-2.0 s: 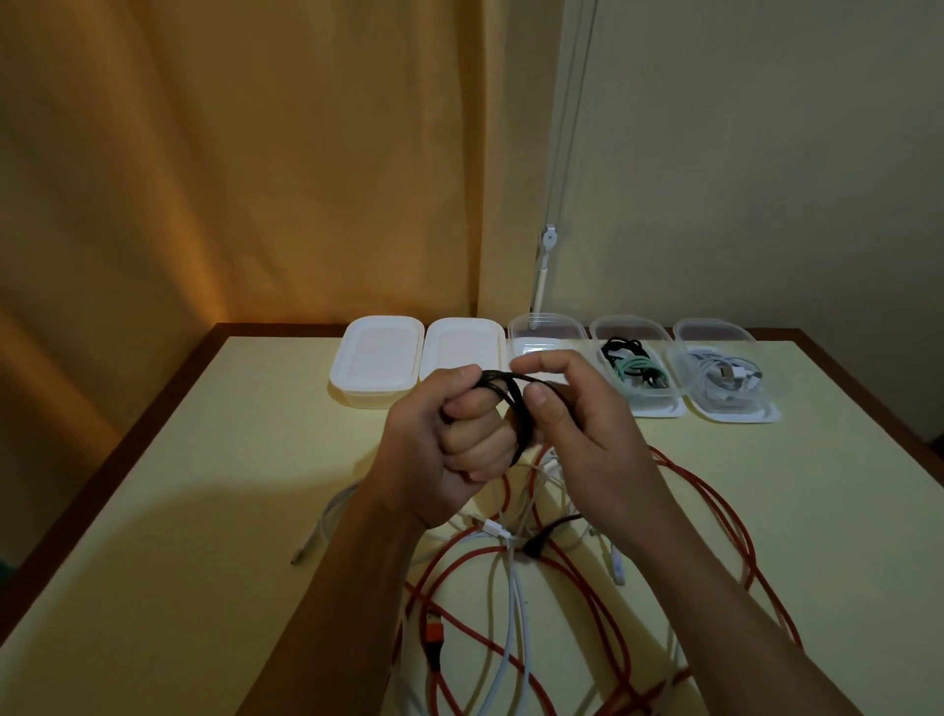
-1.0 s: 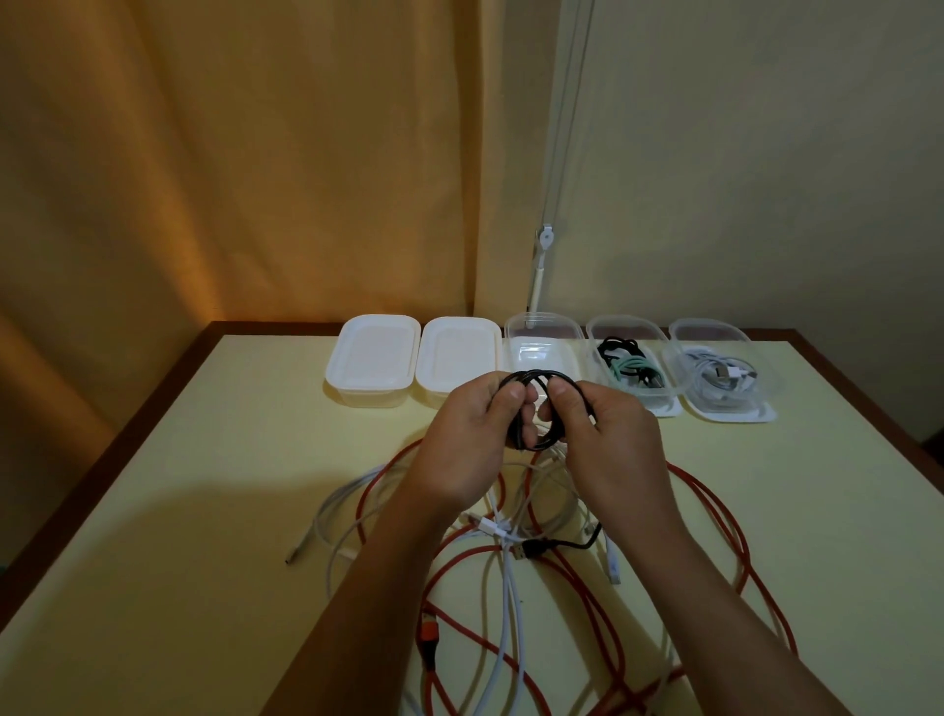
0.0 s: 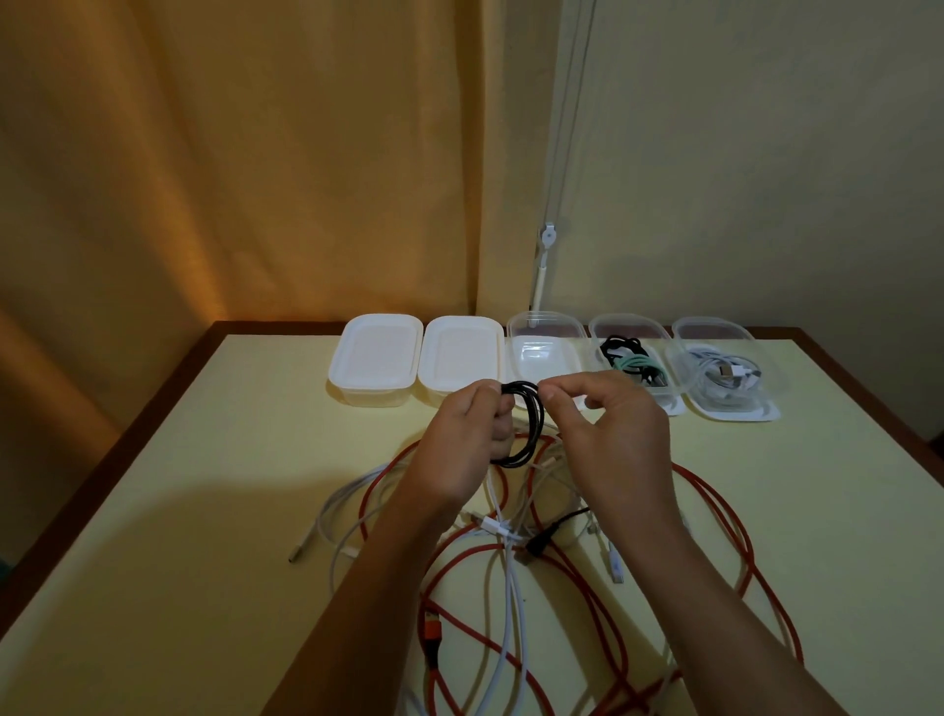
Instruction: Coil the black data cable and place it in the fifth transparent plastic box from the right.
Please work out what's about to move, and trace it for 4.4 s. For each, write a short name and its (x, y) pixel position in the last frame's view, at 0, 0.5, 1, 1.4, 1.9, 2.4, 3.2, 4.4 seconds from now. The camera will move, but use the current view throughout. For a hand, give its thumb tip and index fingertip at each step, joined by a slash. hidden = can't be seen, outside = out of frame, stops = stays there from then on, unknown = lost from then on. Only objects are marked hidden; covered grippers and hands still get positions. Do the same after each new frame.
black data cable: (522, 422) (519, 415) (525, 405) (514, 405) (503, 403) (506, 390) (506, 384) (530, 386)
left hand: (494, 384)/(504, 414) (499, 369)/(510, 412) (490, 364)/(507, 394) (486, 370)/(498, 393) (468, 361)/(483, 398) (466, 359)/(488, 385) (469, 364)/(497, 388) (498, 382)/(517, 397)
right hand: (551, 386)/(542, 385) (529, 400)/(513, 412) (499, 420)/(502, 438) (538, 418)/(531, 441) (553, 379)/(538, 413) (555, 379)/(552, 394) (556, 376)/(535, 366) (533, 403)/(539, 415)

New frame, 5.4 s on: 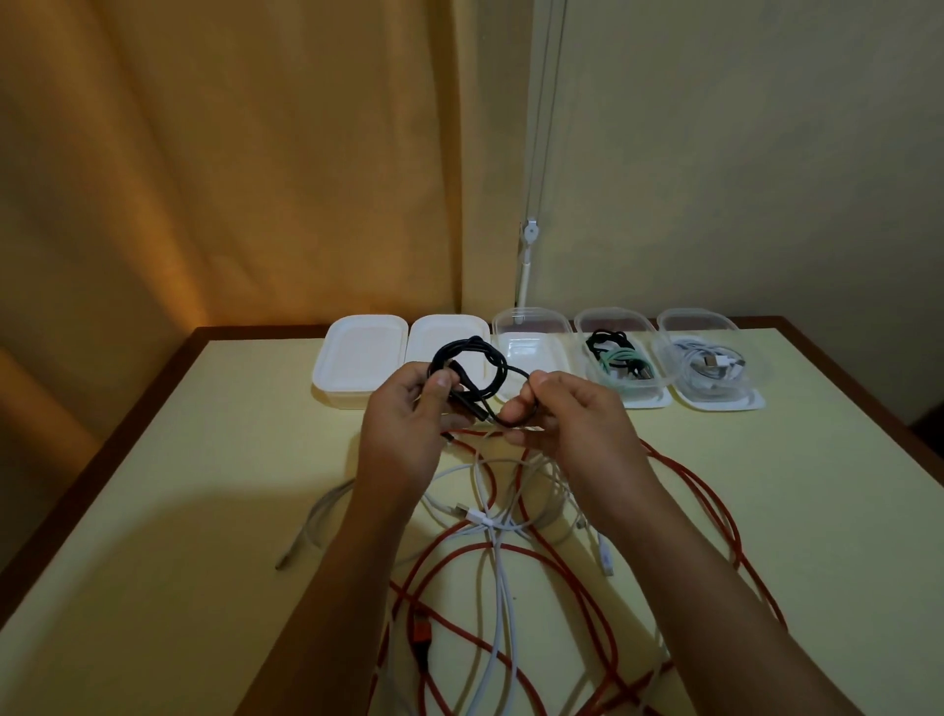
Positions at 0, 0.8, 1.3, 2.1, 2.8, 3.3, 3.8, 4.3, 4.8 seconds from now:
black data cable: (470, 373) (495, 370) (505, 378) (509, 427) stops
left hand: (437, 373)/(457, 380) (473, 380)/(492, 384) (494, 389)/(506, 387) (502, 406)/(507, 396) (479, 396)/(491, 386) (485, 390)/(493, 393) (486, 397)/(503, 394) (482, 392)/(496, 385) (484, 394)/(495, 384)
right hand: (535, 373)/(514, 405) (548, 376)/(524, 378) (529, 386)/(513, 373) (508, 400)/(504, 416) (524, 386)/(512, 372) (534, 384)/(516, 368) (505, 424)/(516, 374) (498, 423)/(494, 387) (506, 414)/(492, 383)

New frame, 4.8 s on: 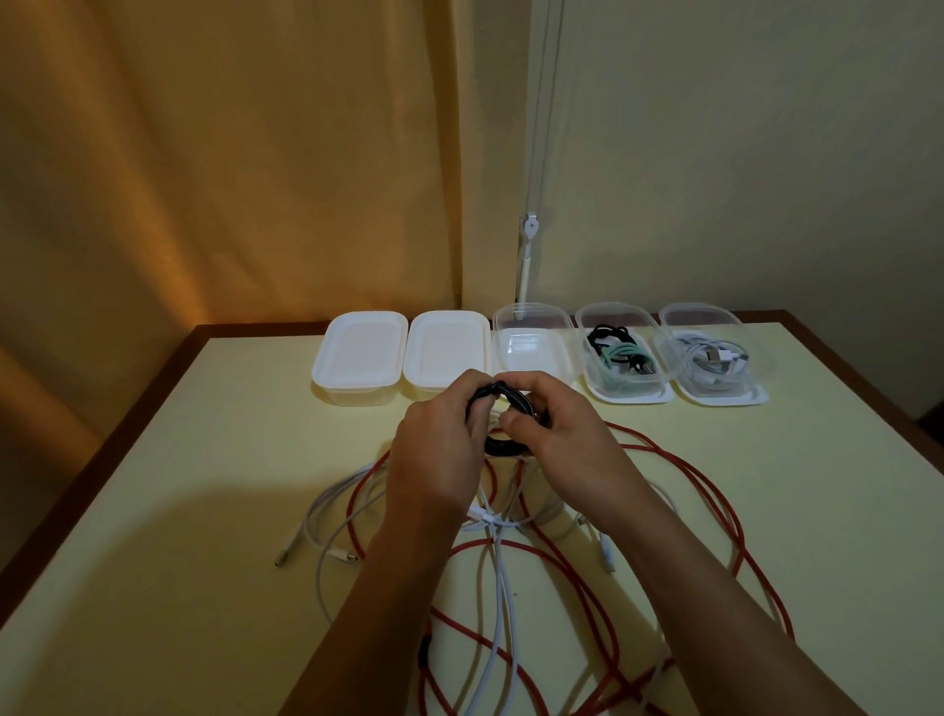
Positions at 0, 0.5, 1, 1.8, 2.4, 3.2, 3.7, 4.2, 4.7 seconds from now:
black data cable: (506, 418) (500, 419) (496, 428) (498, 405) (513, 417) (482, 401) (501, 393) (484, 382) (509, 393)
left hand: (484, 390)/(494, 380) (481, 390)/(488, 381) (481, 399)/(493, 394) (473, 384)/(480, 373) (502, 399)/(509, 401) (459, 391)/(458, 386) (489, 386)/(481, 385) (461, 384)/(460, 382) (501, 403)/(494, 403)
right hand: (506, 410)/(492, 379) (524, 400)/(524, 405) (527, 406)/(523, 425) (501, 406)/(510, 355) (527, 404)/(514, 371) (533, 382)/(536, 375) (517, 389)/(523, 418) (515, 386)/(511, 415) (535, 390)/(530, 381)

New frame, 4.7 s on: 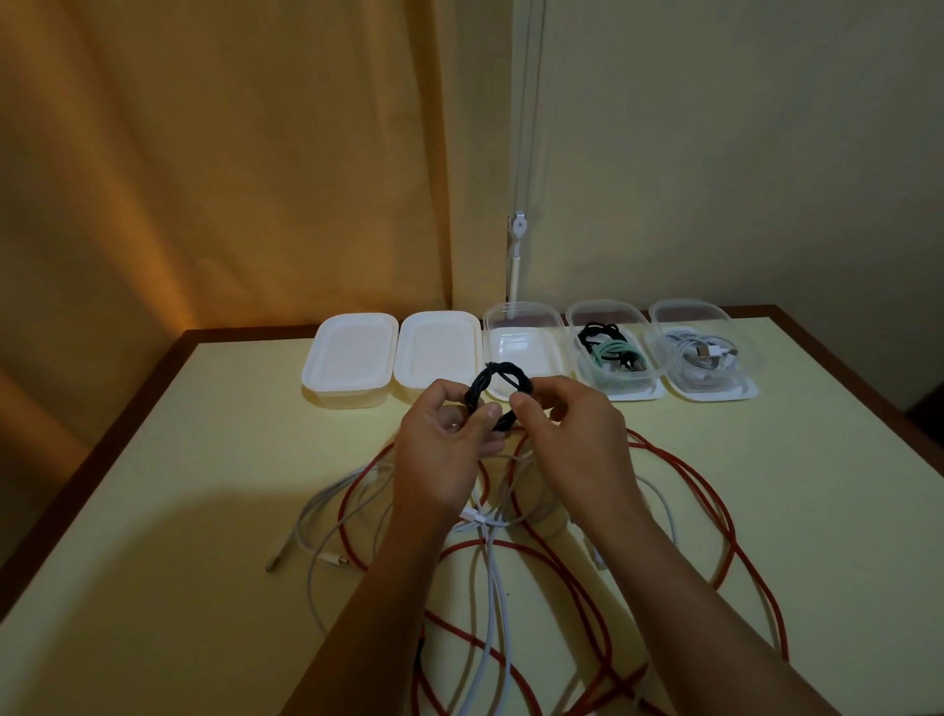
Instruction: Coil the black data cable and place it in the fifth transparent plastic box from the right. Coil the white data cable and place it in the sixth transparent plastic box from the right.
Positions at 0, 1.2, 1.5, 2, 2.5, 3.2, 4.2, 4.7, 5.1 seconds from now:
black data cable: (499, 393) (510, 404) (506, 403) (501, 407) (507, 401) (529, 315) (519, 345) stops
white data cable: (488, 559) (488, 559) (488, 559) (488, 559) (488, 559) (488, 559) (464, 469) (457, 455) (468, 413)
left hand: (491, 402)/(483, 403) (489, 398)/(502, 391) (476, 398)/(502, 391) (486, 405)/(492, 409) (480, 405)/(489, 390) (466, 425)/(486, 416) (418, 422)/(432, 403) (389, 435)/(400, 401) (422, 395)/(431, 378)
right hand: (524, 389)/(519, 380) (522, 393)/(502, 401) (518, 393)/(493, 398) (526, 380)/(501, 402) (541, 391)/(523, 392) (556, 317)/(545, 310) (517, 415)/(522, 406) (530, 404)/(526, 395) (557, 360)/(542, 345)

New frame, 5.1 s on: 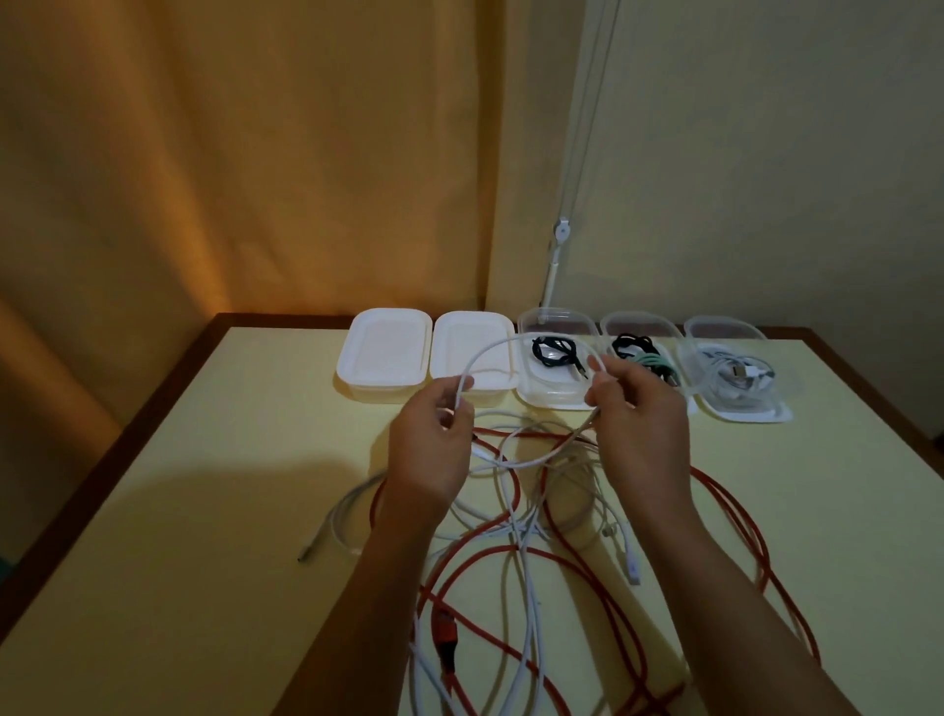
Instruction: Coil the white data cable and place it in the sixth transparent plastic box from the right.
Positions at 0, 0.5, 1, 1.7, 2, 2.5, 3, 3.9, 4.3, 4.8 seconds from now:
white data cable: (524, 421) (568, 420) (545, 412) (525, 448) (547, 459) (507, 382) (532, 439) (499, 406) (546, 431) (529, 401)
left hand: (464, 397)/(473, 380) (514, 396)/(515, 369) (502, 381)/(523, 370) (505, 391)/(494, 431) (553, 433)/(529, 480) (445, 351)/(477, 373) (514, 382)/(485, 406) (430, 344)/(437, 363) (560, 411)/(529, 447) (513, 365)/(524, 435)
right hand: (605, 372)/(590, 355) (637, 385)/(620, 391) (576, 400)/(585, 375) (517, 460)/(534, 444) (552, 433)/(560, 416) (565, 388)/(552, 407) (597, 347)/(598, 429) (530, 410)/(563, 459) (540, 384)/(535, 379) (549, 383)/(539, 374)

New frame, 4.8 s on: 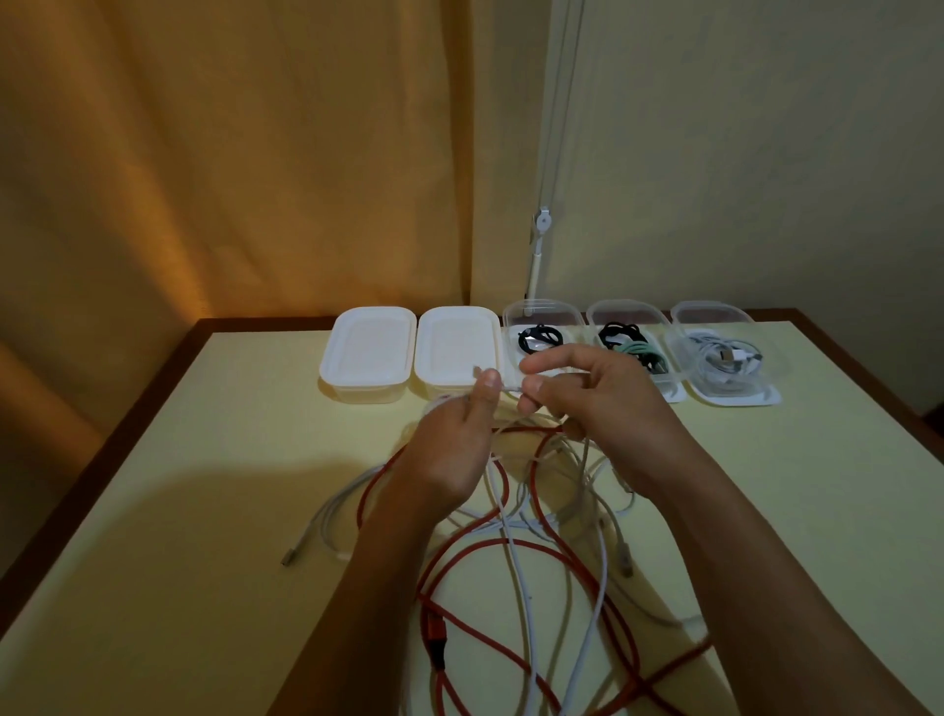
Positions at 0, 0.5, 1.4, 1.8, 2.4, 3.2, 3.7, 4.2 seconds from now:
white data cable: (504, 396) (465, 395) (451, 394) (476, 396) (519, 449) (441, 379) (524, 462) (522, 393)
left hand: (492, 359)/(508, 430) (421, 337)/(423, 370) (438, 357)/(475, 392) (455, 344)/(438, 380) (533, 394)/(539, 467) (417, 335)/(440, 358) (557, 432)/(520, 477) (503, 375)/(496, 436)
right hand: (529, 376)/(519, 367) (493, 415)/(537, 460) (513, 390)/(506, 440) (517, 369)/(557, 433) (552, 353)/(561, 407) (502, 419)/(511, 468) (518, 400)/(542, 427) (515, 395)/(524, 407)

